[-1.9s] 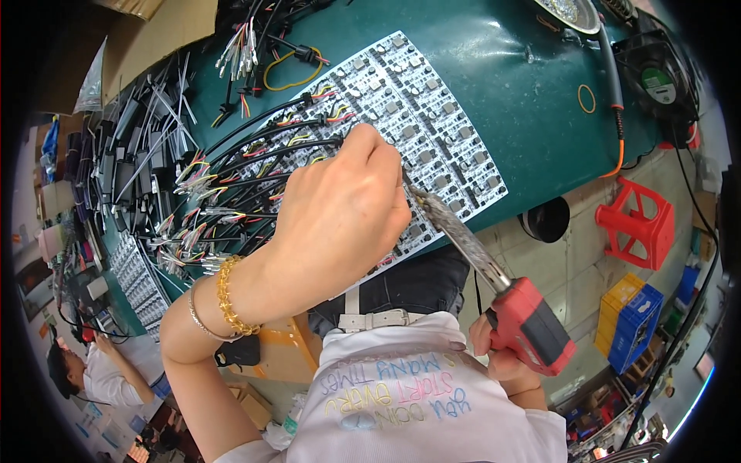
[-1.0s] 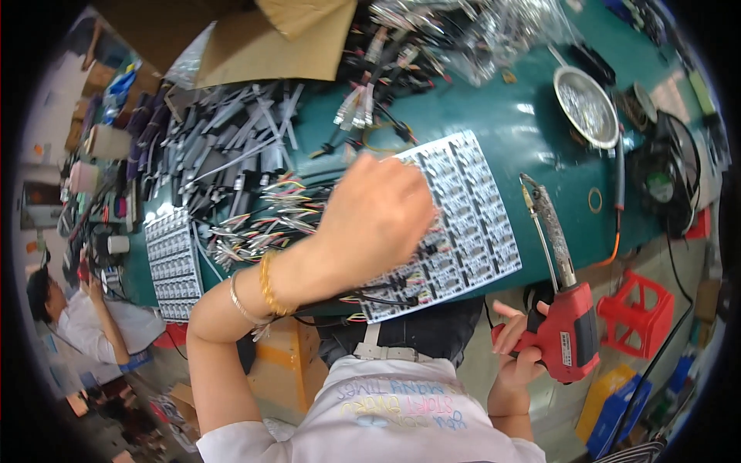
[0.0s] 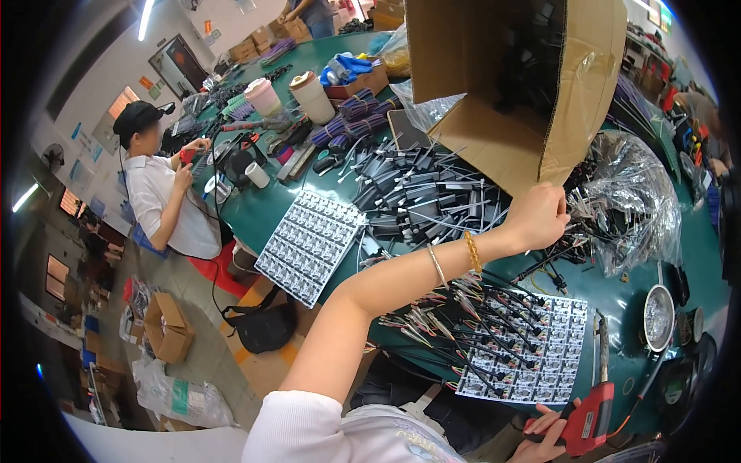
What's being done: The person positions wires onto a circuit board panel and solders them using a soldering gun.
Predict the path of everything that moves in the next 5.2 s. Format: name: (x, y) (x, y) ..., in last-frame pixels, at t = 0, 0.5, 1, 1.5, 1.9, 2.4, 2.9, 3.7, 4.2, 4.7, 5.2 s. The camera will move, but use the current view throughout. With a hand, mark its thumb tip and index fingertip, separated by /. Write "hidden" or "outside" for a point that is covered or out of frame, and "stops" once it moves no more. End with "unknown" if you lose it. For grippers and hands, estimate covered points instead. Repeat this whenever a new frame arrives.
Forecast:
red soldering gun: (593, 414) (618, 409) (643, 364) (625, 375) (617, 372) (603, 370) (600, 371) (599, 373) (601, 374) (590, 375) (573, 402)
black cable with colored wires: (560, 231) (546, 228) (539, 330) (544, 350) (535, 366) (526, 351) (528, 348) (520, 357) (522, 357) (519, 352) (514, 357)
left hand: (564, 217)/(556, 216) (553, 215)/(545, 212) (523, 334)/(524, 324) (546, 364)/(546, 353) (558, 370)/(564, 359) (549, 352)/(546, 353) (546, 349)/(541, 350) (535, 367)/(538, 356) (535, 367)/(536, 357) (541, 358)/(539, 350) (534, 368)/(533, 359)
right hand: (561, 419)/(572, 398) (580, 405)/(603, 393) (603, 356)/(634, 342) (581, 365)/(615, 351) (563, 366)/(600, 351) (556, 368)/(593, 349) (554, 369)/(562, 360) (550, 371)/(559, 362) (555, 370)/(562, 362) (538, 375)/(545, 365) (521, 396)/(531, 386)

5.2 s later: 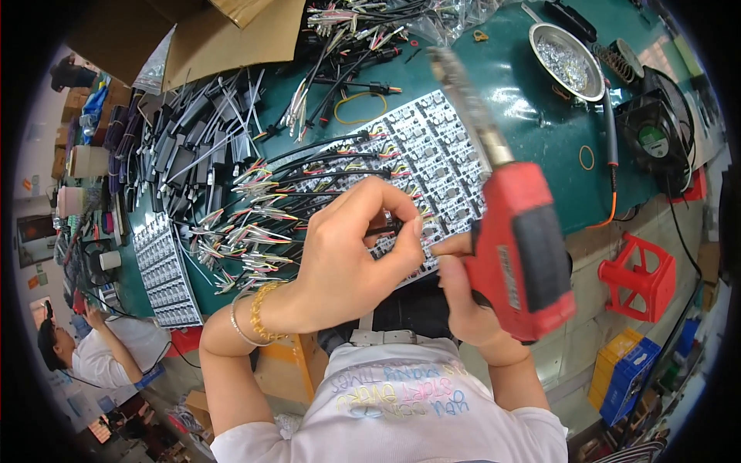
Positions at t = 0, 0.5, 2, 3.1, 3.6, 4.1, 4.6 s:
red soldering gun: (519, 231) (572, 331) (543, 343) (558, 350) (547, 349) (535, 356) (537, 353)
black cable with colored wires: (376, 230) (368, 246) (336, 245) stops
left hand: (415, 227)/(402, 218) (424, 240)/(417, 233) (424, 229)/(425, 219) (425, 237)/(421, 234) stops
right hand: (436, 264)/(437, 248) (537, 367)/(549, 290) (517, 378)/(506, 371) (534, 400)/(521, 333) (525, 397)/(508, 373) (495, 384)/(496, 382) (510, 393)/(495, 380)

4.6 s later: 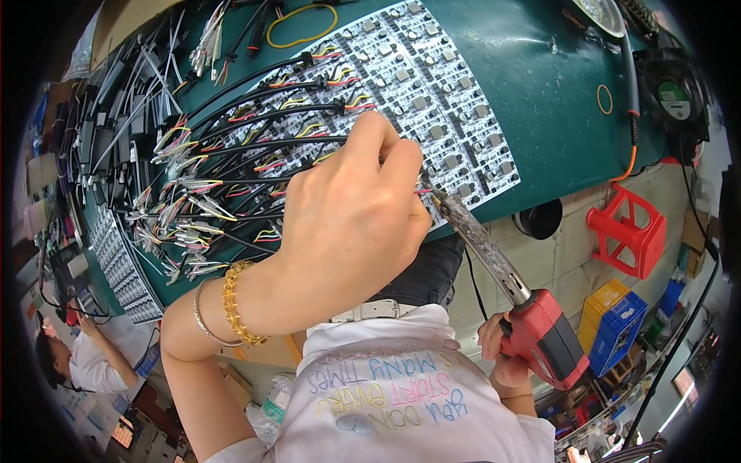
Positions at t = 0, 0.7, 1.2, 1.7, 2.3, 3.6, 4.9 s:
red soldering gun: (540, 326) (543, 339) (546, 330) (543, 330) (521, 335) (536, 327) (519, 329)
right hand: (510, 377)/(491, 352) (482, 374)/(491, 353) (513, 391)/(508, 296) (507, 384)/(503, 304) (466, 348)/(477, 344) (516, 374)/(491, 333) (463, 348)/(478, 345)

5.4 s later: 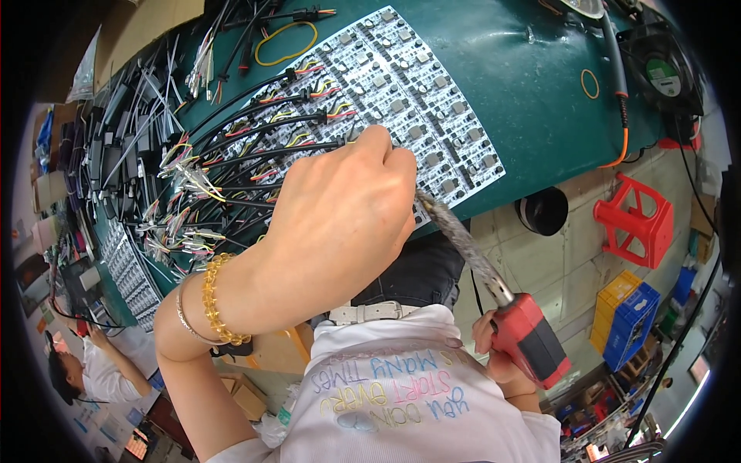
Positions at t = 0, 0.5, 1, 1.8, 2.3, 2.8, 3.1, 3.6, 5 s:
red soldering gun: (524, 328) (541, 325) (564, 284) (575, 267) (569, 263) (575, 255) (579, 251) (553, 200) (533, 200)
black cable with colored wires: (273, 207) (270, 207) (281, 209) (307, 216) stops
black cable with colored wires: hidden hidden hidden outside (245, 7) (225, 11) hidden (366, 255) (369, 268)
left hand: (389, 193)/(386, 191) (388, 194)/(385, 192) (392, 197)/(388, 190) outside (242, 17)/(228, 21) (217, 23)/(213, 13) unknown
right hand: (464, 347)/(477, 343) (514, 363)/(489, 337) (539, 339)/(522, 244) (547, 316)/(537, 227) (540, 311)/(529, 229) (527, 291)/(533, 212) (532, 276)/(537, 213) (452, 239)/(460, 196) (432, 250)/(461, 168)

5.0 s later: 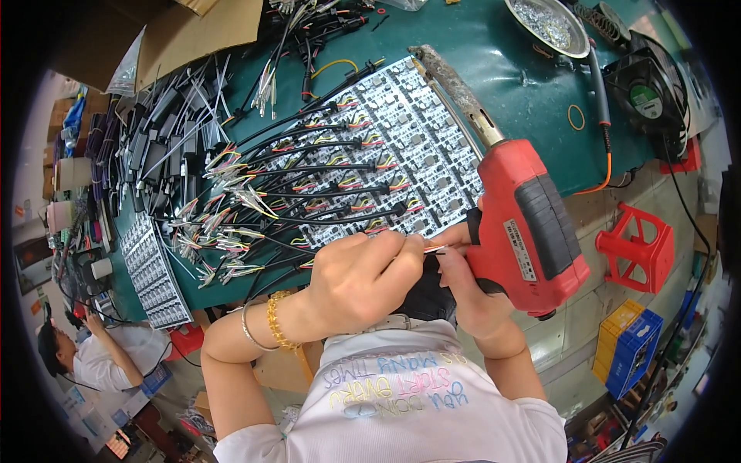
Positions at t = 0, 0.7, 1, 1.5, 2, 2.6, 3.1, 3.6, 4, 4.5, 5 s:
red soldering gun: (523, 214) (521, 217) (524, 211) (533, 214) (531, 213) (530, 220) (531, 225) (526, 232) (540, 228) (525, 245) (534, 251)
black cable with colored wires: (388, 270) (390, 273) (389, 272) (374, 274) (373, 273) (375, 270) (374, 271) (371, 270) (378, 272) (368, 272) (372, 274)
left hand: (408, 256)/(414, 240) (407, 259)/(416, 244) (413, 260)/(419, 243) (417, 262)/(419, 236) (417, 251)/(417, 232) (411, 245)/(416, 234) (414, 248)/(418, 242) (416, 249)/(416, 233) (427, 258)/(420, 238) (417, 257)/(409, 242) (418, 255)/(414, 239)
right hand: (441, 258)/(465, 189) (442, 258)/(434, 242) (445, 257)/(450, 223) (449, 251)/(443, 238) (447, 249)/(443, 239) (439, 250)/(441, 230) (440, 251)/(440, 238) (437, 251)/(440, 237) (441, 251)/(445, 238) (428, 262)/(431, 251) (435, 260)/(438, 248)

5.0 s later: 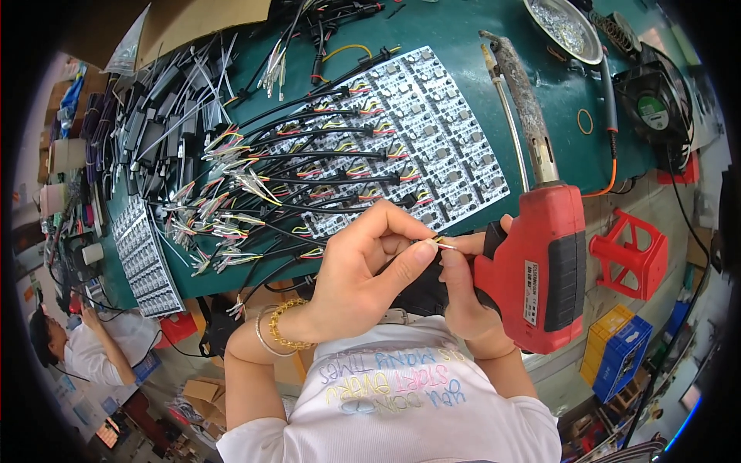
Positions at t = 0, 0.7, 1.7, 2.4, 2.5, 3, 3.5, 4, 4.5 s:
red soldering gun: (542, 252) (515, 251) (554, 333) (542, 329) (543, 331) (525, 346) (544, 336) (552, 324) (557, 328)
black cable with colored wires: (376, 269) (368, 283) (354, 245) (351, 239) (351, 238) (349, 239) (332, 249) (339, 239) (344, 243)
left hand: (426, 251)/(423, 234) (422, 273)/(418, 266) (413, 221)/(410, 217) (414, 218)/(412, 214) (415, 217)/(412, 213) (414, 216)/(411, 212) (406, 232)/(407, 220) (398, 233)/(423, 209) (415, 227)/(421, 216)
right hand: (440, 256)/(445, 244) (442, 265)/(444, 256) (530, 392)/(518, 312) (520, 382)/(506, 312) (521, 381)/(510, 311) (471, 357)/(487, 353) (509, 380)/(511, 305) (521, 368)/(517, 294) (523, 369)/(521, 298)

